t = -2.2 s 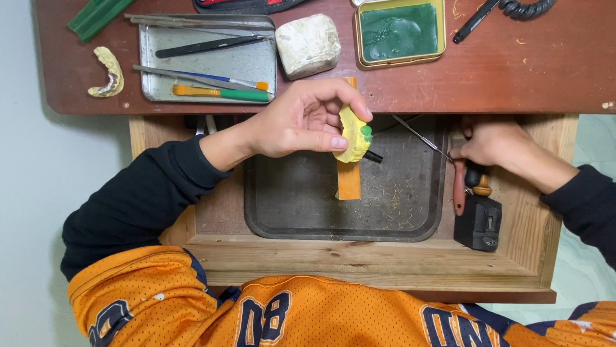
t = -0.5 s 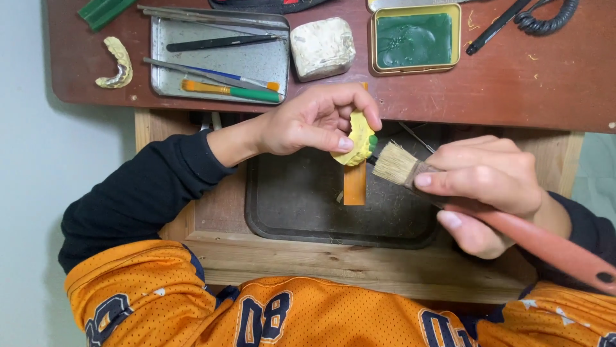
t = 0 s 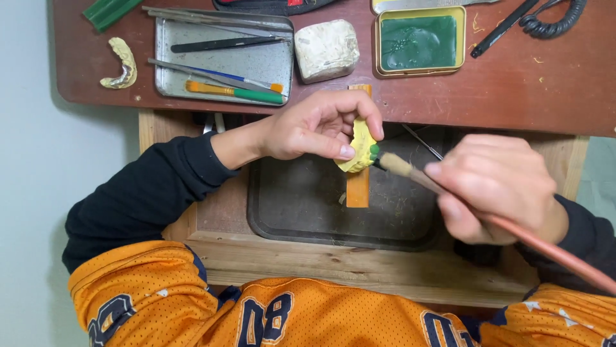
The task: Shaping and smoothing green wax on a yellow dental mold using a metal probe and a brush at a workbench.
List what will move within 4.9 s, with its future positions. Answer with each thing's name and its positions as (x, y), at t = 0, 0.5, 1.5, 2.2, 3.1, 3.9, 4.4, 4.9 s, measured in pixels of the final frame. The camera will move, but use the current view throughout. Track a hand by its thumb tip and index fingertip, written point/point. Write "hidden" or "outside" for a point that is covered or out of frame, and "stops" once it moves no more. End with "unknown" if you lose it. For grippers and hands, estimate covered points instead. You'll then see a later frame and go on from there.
yellow dental mold: (360, 147) (359, 147) (362, 142) (375, 146) (381, 151) (386, 149) (379, 149) (380, 151)
wide bristle brush with reddish handle: (481, 214) (469, 226) (541, 179) (455, 235) (570, 182) (497, 112) (496, 123) (541, 147)
small green wax tooth piece: (374, 151) (375, 148) (461, 232) hidden (448, 191) (399, 154) (387, 148) (385, 144)
left hand: (355, 155)/(377, 138) (355, 156)/(376, 139) (356, 148)/(374, 130) (369, 156)/(390, 126) (374, 164)/(388, 130) (377, 163)/(392, 126) (378, 163)/(400, 127) (376, 160)/(389, 136)
right hand: (444, 198)/(430, 173) (415, 206)/(416, 178) (511, 170)/(495, 168) (451, 234)/(450, 235) (454, 209)/(465, 183) (410, 161)/(406, 140) (401, 157)/(413, 134) outside/(530, 129)

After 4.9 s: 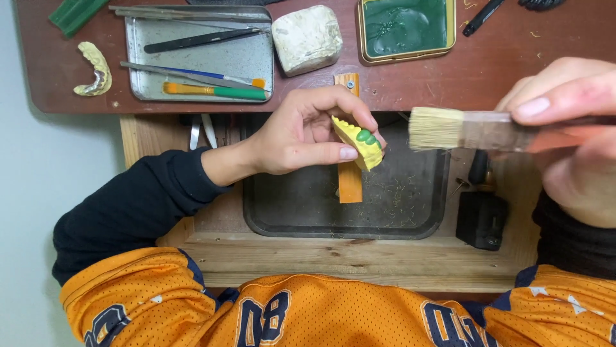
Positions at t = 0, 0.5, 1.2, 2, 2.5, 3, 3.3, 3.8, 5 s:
yellow dental mold: (360, 145) (350, 149) (352, 150) (351, 149) (350, 147) (353, 150) (355, 143) (365, 163) (377, 211)
wide bristle brush with reddish handle: (529, 133) hidden hidden hidden hidden hidden (416, 212) (409, 184) (409, 184)
small green wax tooth piece: (366, 137) (361, 150) (363, 152) (365, 154) (366, 154) (367, 154) (367, 142) (378, 173) (394, 217)
left hand: (356, 154)/(369, 129) (345, 158)/(367, 109) (348, 162)/(376, 126) (348, 158)/(366, 128) (348, 157)/(365, 121) (349, 160)/(368, 123) (351, 151)/(366, 126) (352, 156)/(378, 85) (376, 242)/(383, 197)
right hand: outside/(520, 113) (426, 208)/(430, 193) (396, 190)/(408, 180) (420, 185)/(434, 176) (403, 187)/(412, 168) (392, 221)/(407, 212) (440, 200)/(434, 196) (396, 188)/(404, 182) (393, 224)/(403, 189)

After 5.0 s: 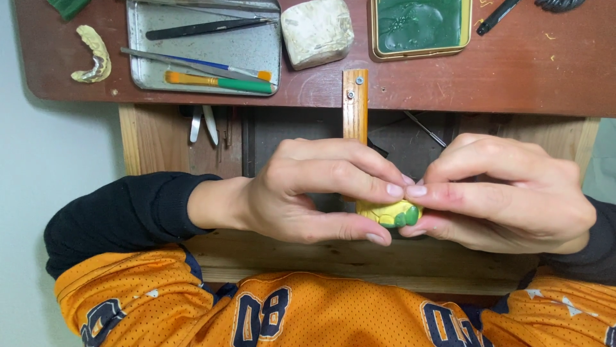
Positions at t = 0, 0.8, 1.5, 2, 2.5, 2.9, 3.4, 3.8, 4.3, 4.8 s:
yellow dental mold: (388, 211) (388, 214) (393, 210) (390, 214) (394, 217) (397, 217) (392, 218) (387, 219) (386, 211) (388, 147)
small green wax tooth piece: (404, 217) (405, 224) (404, 227) (404, 227) (406, 229) (405, 230) (405, 231) (402, 229) (404, 220) (392, 154)
left hand: (386, 242)/(397, 196) (385, 252)/(384, 203) (383, 241)/(392, 204) (385, 250)/(388, 204) (384, 245)/(394, 199) (387, 238)/(399, 197) (386, 244)/(395, 202) (386, 250)/(388, 204) (387, 242)/(392, 195) (380, 173)/(382, 139)
right hand: (403, 224)/(415, 189) (402, 231)/(415, 196) (412, 228)/(411, 203) (408, 230)/(411, 200) (404, 247)/(422, 209) (400, 246)/(423, 213) (400, 241)/(417, 216) (402, 238)/(417, 208) (403, 231)/(419, 199) (462, 185)/(431, 158)

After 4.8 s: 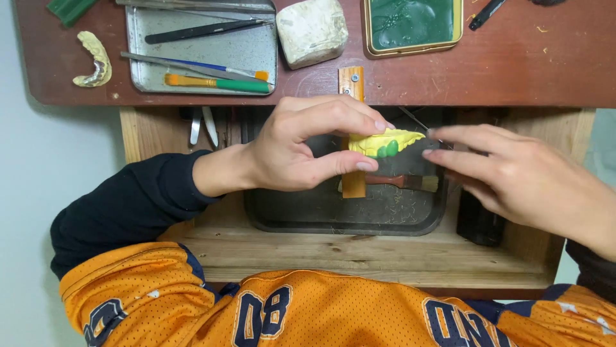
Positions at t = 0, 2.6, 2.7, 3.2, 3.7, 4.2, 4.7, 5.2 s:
yellow dental mold: (383, 143) (380, 144) (383, 144) (380, 143) (368, 134) (367, 139) stops
small green wax tooth piece: (387, 149) (380, 153) (383, 153) (383, 150) (376, 137) (377, 141) (380, 145) (382, 146)
thin metal probe file: (417, 121) hidden hidden hidden (436, 196) (410, 134) stops
left hand: (376, 168)/(377, 134) (367, 165)/(379, 140) (370, 164)/(383, 138) (372, 162)/(391, 132) (368, 151)/(386, 119) (369, 155)/(386, 123) (374, 160)/(388, 125) (375, 162)/(388, 126)

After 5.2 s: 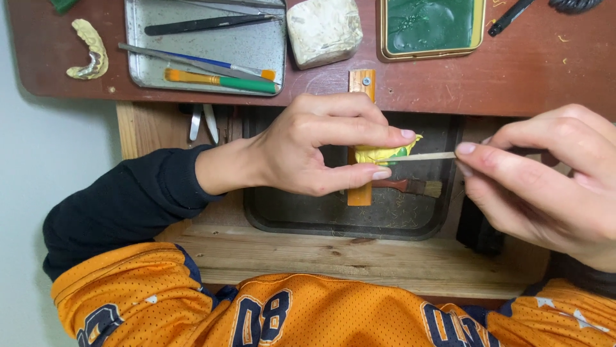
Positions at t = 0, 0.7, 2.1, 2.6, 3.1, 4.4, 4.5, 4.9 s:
yellow dental mold: (384, 152) (385, 156) (388, 157) (386, 156) (376, 140) stops
small green wax tooth piece: (398, 155) (401, 157) (402, 160) (399, 160) (386, 145) stops
thin metal probe file: (436, 156) (440, 161) (436, 161) (434, 163) (450, 155) (423, 151) (429, 152) (421, 151)
left hand: (388, 171)/(407, 136) (390, 173)/(408, 138) (392, 176)/(410, 144) (391, 175)/(406, 143) (391, 161)/(403, 106) (395, 163)/(392, 127) stops
right hand: (463, 157)/(464, 146) (464, 160)/(467, 149) (464, 166)/(467, 152) (460, 166)/(466, 154) (481, 163)/(484, 145) (451, 152)/(455, 140) (452, 151)/(459, 141) (449, 152)/(452, 142)

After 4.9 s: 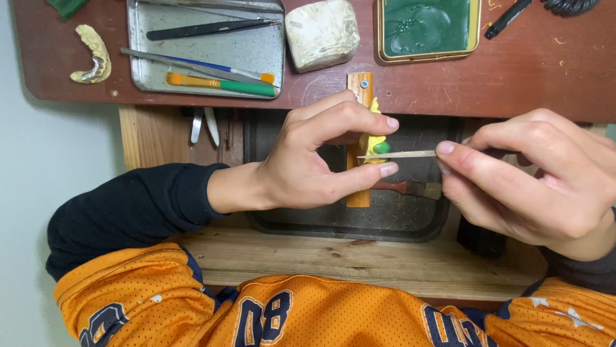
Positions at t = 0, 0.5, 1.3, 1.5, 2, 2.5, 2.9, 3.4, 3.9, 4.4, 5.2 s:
thin metal probe file: (418, 153) (418, 154) (415, 151) (453, 155) (417, 150) (414, 147) (423, 151) stops
right hand: (446, 153)/(449, 144) (445, 159)/(449, 144) (446, 151)/(448, 143) (473, 160)/(478, 143) (444, 147)/(445, 141) (441, 144)/(443, 140) (444, 145)/(448, 139) (444, 144)/(446, 140) (451, 150)/(453, 142) (448, 153)/(451, 143) (449, 158)/(453, 145)

